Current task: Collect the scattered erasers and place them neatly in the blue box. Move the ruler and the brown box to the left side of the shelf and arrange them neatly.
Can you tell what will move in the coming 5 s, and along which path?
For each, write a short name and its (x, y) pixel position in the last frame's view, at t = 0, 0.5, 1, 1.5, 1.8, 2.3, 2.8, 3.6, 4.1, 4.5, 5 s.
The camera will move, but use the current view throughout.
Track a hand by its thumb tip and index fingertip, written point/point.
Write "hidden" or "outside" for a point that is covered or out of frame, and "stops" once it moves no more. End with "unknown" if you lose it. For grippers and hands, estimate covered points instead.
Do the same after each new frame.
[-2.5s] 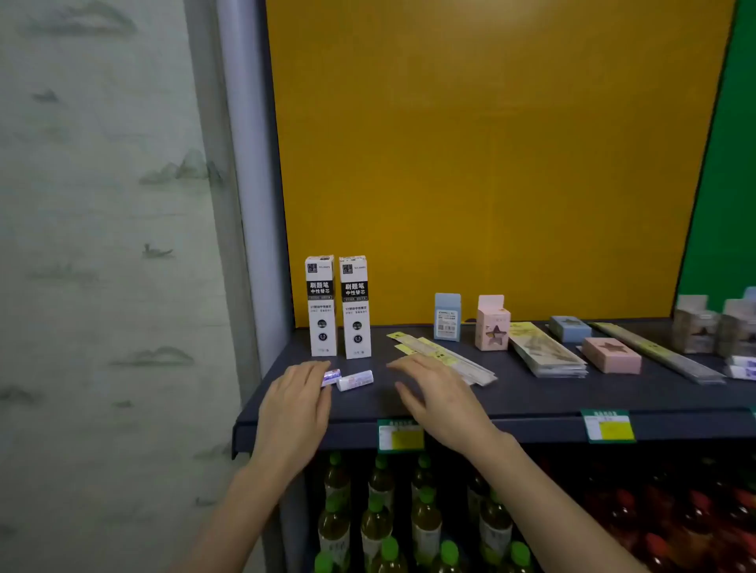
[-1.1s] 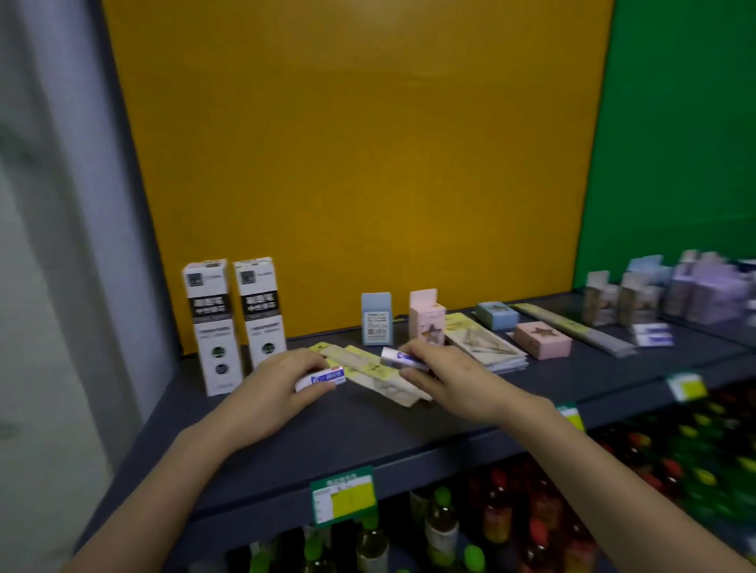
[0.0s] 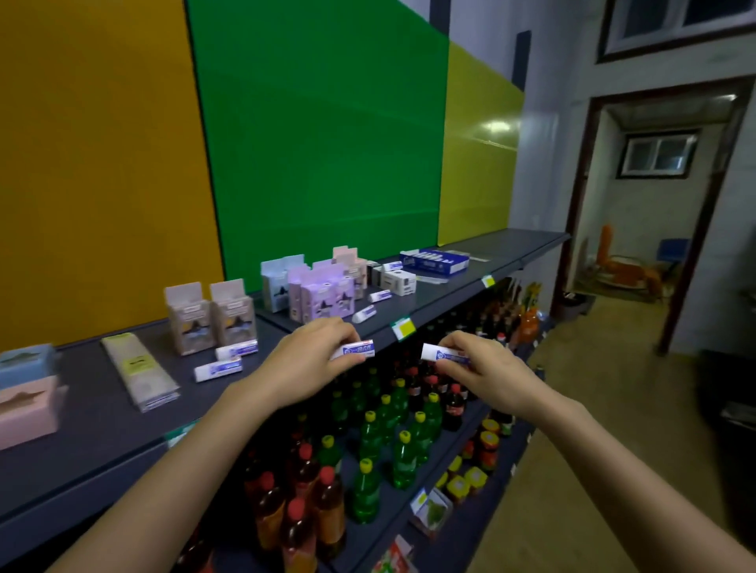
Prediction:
white and blue eraser: (354, 350) (447, 279) (459, 256) (447, 249) (440, 248) (437, 254) (439, 257) (440, 256) hidden hidden hidden
white and blue eraser: (443, 353) (498, 289) (504, 255) (475, 245) (458, 244) (445, 248) (444, 253) (444, 250) hidden hidden hidden
brown box with star window: hidden (455, 255) (455, 255) (455, 255) (455, 255) (455, 255) (455, 255) (455, 255) (455, 255) (456, 251) (466, 235)
left hand: (366, 347)/(358, 340) (454, 278)/(444, 275) (468, 254)/(458, 254) (454, 248)/(444, 246) (446, 248)/(438, 247) (444, 253)/(433, 253) (445, 256)/(434, 256) (445, 255)/(437, 258) (468, 235)/(457, 237) (465, 251)/(442, 251) (468, 241)/(456, 238)
right hand: (435, 356)/(437, 355) (494, 291)/(492, 289) (499, 258)/(497, 257) (472, 247)/(467, 247) (456, 245)/(449, 245) (445, 250)/(437, 249) (442, 253)/(435, 251) (444, 247)/(436, 248) (468, 243)/(467, 247) (466, 253)/(467, 253) (468, 246)/(470, 249)

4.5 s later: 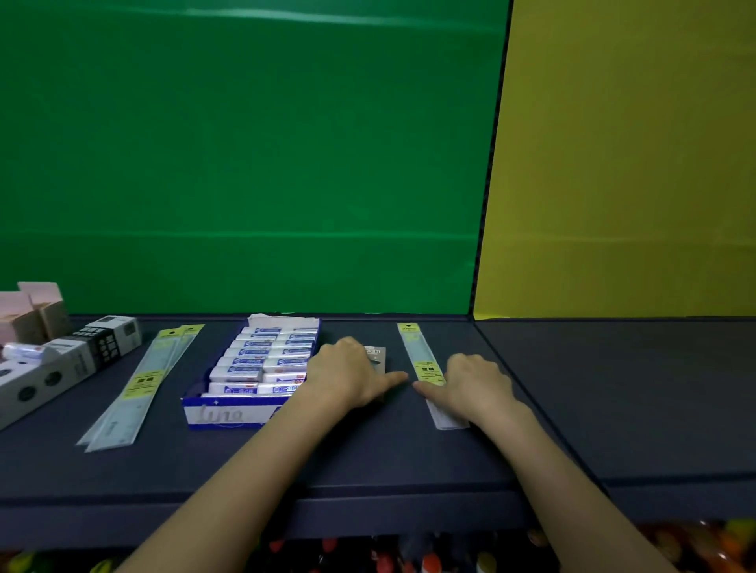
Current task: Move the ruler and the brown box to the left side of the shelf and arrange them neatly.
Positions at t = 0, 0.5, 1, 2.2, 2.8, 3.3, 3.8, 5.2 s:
brown box with star window: (373, 362) (376, 330) (120, 334) outside outside outside stops
ruler in yellow-labelled sleeve: (429, 373) (442, 351) (272, 332) outside outside outside outside outside
left hand: (405, 370)/(348, 347) (386, 349)/(351, 330) (148, 349)/(108, 334) outside outside outside outside outside
right hand: (413, 377)/(450, 373) (443, 359)/(457, 368) (272, 351)/(264, 349) outside outside outside outside outside

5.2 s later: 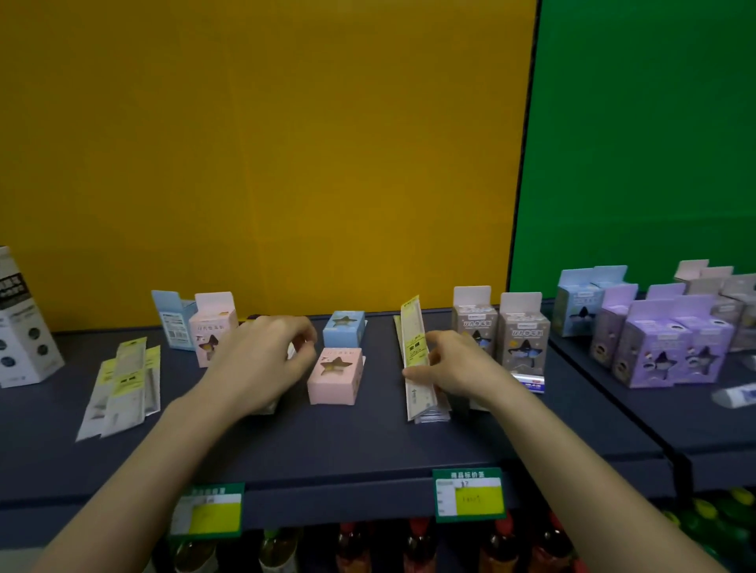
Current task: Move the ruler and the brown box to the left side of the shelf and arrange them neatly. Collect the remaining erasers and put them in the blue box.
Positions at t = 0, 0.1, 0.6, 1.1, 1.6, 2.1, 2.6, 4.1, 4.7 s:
white and blue eraser: (478, 405) (478, 405) (478, 405) (478, 405) (505, 404) (666, 379) outside outside outside
white and blue eraser: (528, 383) (528, 383) (528, 383) (515, 383) (526, 384) outside outside outside outside
left hand: (316, 332)/(321, 333) (318, 332)/(323, 333) (334, 341)/(337, 339) (485, 400)/(484, 367) (495, 403)/(496, 390) (681, 393)/(680, 375) outside outside outside
right hand: (400, 366)/(414, 348) (403, 369)/(418, 353) (409, 368)/(434, 363) (528, 381)/(515, 361) (529, 383)/(534, 375) outside outside outside outside

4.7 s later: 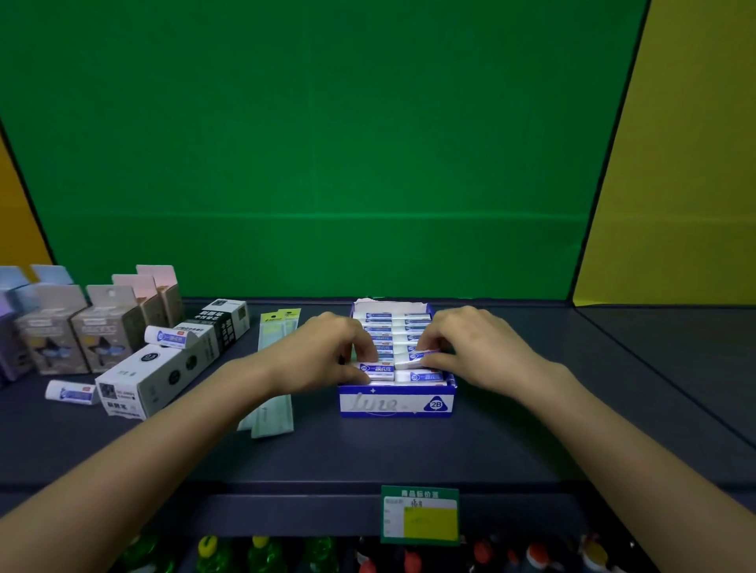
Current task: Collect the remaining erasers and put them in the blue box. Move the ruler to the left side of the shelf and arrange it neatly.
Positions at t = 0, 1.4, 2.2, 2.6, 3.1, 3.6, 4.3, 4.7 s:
ruler in yellow-labelled sleeve: (274, 354) (274, 354) (290, 320) (333, 299) (357, 299) (215, 299) outside outside
ruler in yellow-labelled sleeve: (260, 352) (260, 352) (266, 364) (282, 356) (276, 334) (37, 312) outside outside
left hand: (373, 375)/(377, 356) (233, 374)/(245, 366) (284, 368)/(253, 373) (283, 373)/(263, 358) (269, 347)/(265, 345) (44, 317)/(59, 326) outside outside
right hand: (415, 355)/(418, 344) (273, 339)/(282, 341) (282, 322)/(311, 341) (329, 308)/(340, 325) (353, 306)/(358, 323) (210, 315)/(201, 323) outside outside

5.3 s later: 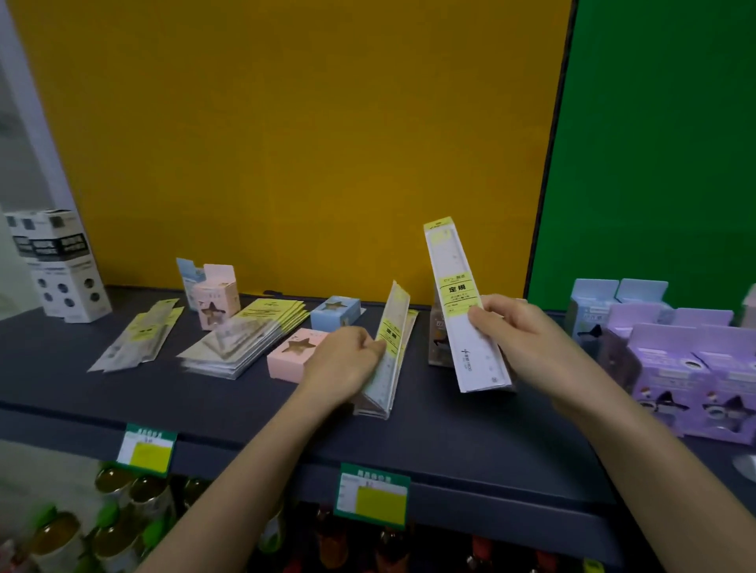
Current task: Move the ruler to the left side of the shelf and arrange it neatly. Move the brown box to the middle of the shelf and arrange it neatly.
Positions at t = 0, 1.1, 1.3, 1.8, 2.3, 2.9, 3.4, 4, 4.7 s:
ruler in yellow-labelled sleeve: (459, 297) (391, 332) (389, 342) (389, 352) stops
ruler in yellow-labelled sleeve: (389, 341) (361, 354) (361, 354) hidden hidden hidden hidden hidden hidden
brown box with star window: (437, 337) (437, 337) (437, 337) (437, 337) (437, 337) (437, 337) (448, 322) (700, 194) outside
brown box with star window: (499, 347) (499, 347) (499, 347) (499, 347) (499, 347) (499, 347) (505, 346) outside outside
left hand: (385, 333)/(373, 357) (365, 333)/(363, 331) (352, 340)/(362, 337) (359, 352)/(366, 351) (371, 378)/(372, 362) (450, 310)/(430, 256) (460, 325)/(454, 296) (748, 201)/(698, 152) outside
right hand: (466, 305)/(448, 318) (388, 330)/(395, 357) (386, 332)/(395, 364) (402, 350)/(411, 368) (390, 384)/(389, 373) (497, 330)/(508, 266) (494, 342)/(504, 298) outside outside

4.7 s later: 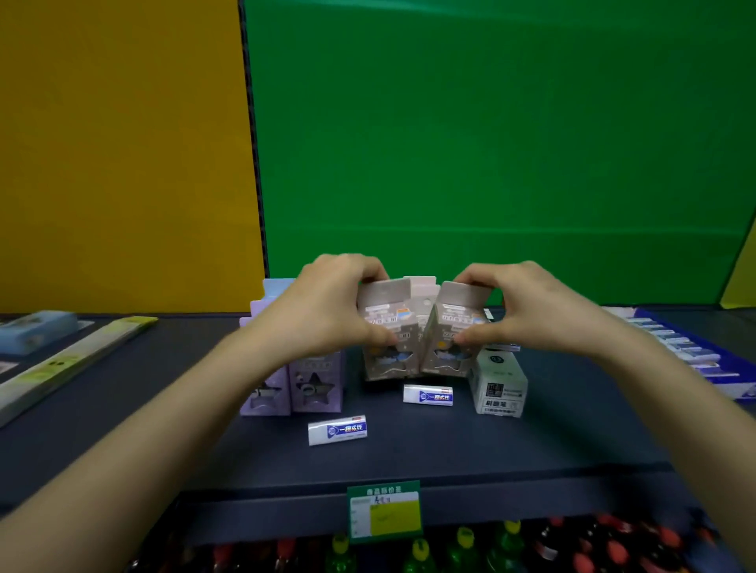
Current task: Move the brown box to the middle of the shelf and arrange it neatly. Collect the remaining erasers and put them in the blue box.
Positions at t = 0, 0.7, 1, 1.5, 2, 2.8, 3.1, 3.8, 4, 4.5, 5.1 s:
brown box with star window: (390, 336) (383, 357) (382, 359) (385, 358) (387, 354) (387, 354) (387, 354) (387, 354) (387, 354) (387, 354) hidden
brown box with star window: (452, 334) (438, 356) stops
white and blue eraser: (338, 430) (338, 430) (338, 430) (338, 430) (339, 430) (345, 427) (413, 381) (699, 372) (701, 357) (679, 365) (660, 374)
white and blue eraser: (428, 395) (428, 395) (428, 395) (428, 395) (428, 403) (425, 404) (508, 391) outside outside (711, 341) (689, 366)
left hand: (401, 340)/(390, 297) (397, 359)/(384, 308) (396, 357)/(383, 306) (397, 352)/(387, 292) (349, 437)/(356, 407) (346, 439)/(344, 423) (421, 397)/(408, 384) (755, 382)/(718, 365) (748, 363)/(718, 347) (725, 364)/(693, 352) (699, 373)/(684, 363)
right hand: (451, 344)/(447, 302) (432, 365)/(431, 311) (434, 361)/(429, 315) (434, 353)/(423, 298) (432, 408)/(422, 388) (415, 402)/(419, 388) (511, 408)/(507, 392) outside outside (752, 343)/(716, 326) (726, 362)/(703, 351)

